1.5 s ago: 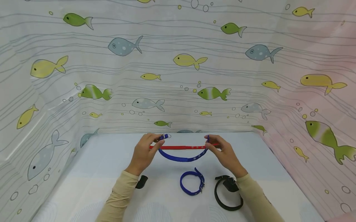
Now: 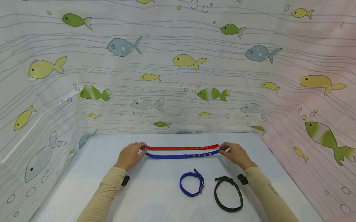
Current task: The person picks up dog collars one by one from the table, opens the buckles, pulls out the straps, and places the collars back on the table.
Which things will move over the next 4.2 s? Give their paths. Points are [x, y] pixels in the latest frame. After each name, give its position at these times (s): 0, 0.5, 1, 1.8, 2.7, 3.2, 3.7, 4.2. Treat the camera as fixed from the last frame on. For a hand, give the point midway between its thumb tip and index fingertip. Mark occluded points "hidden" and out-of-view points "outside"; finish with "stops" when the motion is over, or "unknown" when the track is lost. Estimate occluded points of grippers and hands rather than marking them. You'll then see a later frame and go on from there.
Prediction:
blue dog collar: [191, 184] [191, 184] [191, 184] [191, 184] [192, 171] [192, 165] [190, 168] [190, 169]
left hand: [143, 150] [141, 150] [155, 149] [191, 174] [188, 164] [186, 159] [192, 165] [192, 166]
right hand: [217, 152] [217, 151] [216, 148] [211, 151] [201, 155] [195, 161] [191, 165] [192, 164]

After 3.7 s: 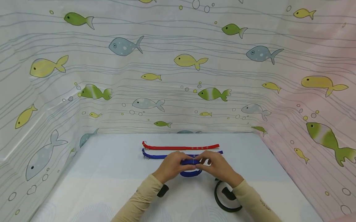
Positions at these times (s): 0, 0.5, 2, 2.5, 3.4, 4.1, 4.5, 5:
right hand: [191, 165] [193, 164] [192, 161] [191, 161] [194, 164] [197, 156] [194, 159] [194, 159]

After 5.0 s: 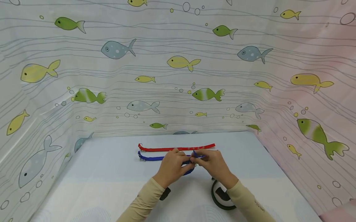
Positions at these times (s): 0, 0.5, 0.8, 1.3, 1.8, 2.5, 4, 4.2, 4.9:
blue dog collar: [189, 168] [185, 165] [185, 164] [185, 162] [186, 162] [186, 164] [186, 171] stops
left hand: [191, 164] [187, 159] [186, 158] [186, 158] [186, 160] [185, 162] [181, 161] stops
right hand: [189, 159] [190, 155] [191, 152] [191, 153] [191, 154] [188, 156] [185, 163] stops

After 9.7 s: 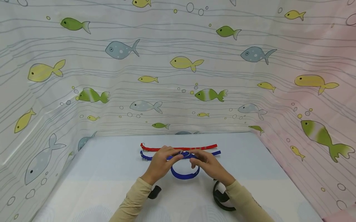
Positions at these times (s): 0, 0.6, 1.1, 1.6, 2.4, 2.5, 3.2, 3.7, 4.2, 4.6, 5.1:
blue dog collar: [185, 176] [182, 178] [183, 165] stops
left hand: [179, 156] [175, 151] [163, 147] [154, 154] [148, 161] [147, 162] [146, 164] [145, 163] [146, 159] [147, 158] [149, 154]
right hand: [186, 158] [190, 154] [205, 147] [210, 153] [214, 157] [215, 159] [214, 158] [217, 159] [219, 171] [220, 181] [218, 178]

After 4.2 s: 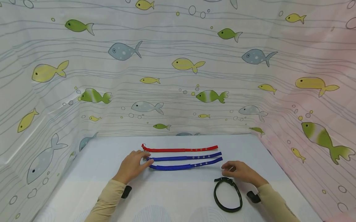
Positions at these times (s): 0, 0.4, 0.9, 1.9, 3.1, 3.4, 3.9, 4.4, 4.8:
dark green dog collar: [228, 195] [228, 195] [226, 194] [202, 171] [183, 170] stops
left hand: [148, 160] [148, 158] [150, 155] [172, 158] [183, 164] [182, 163] [184, 165] [181, 163] [181, 163]
right hand: [220, 172] [221, 182] [218, 179] [200, 163] [186, 163] [186, 162] [185, 165] [187, 159] [188, 161]

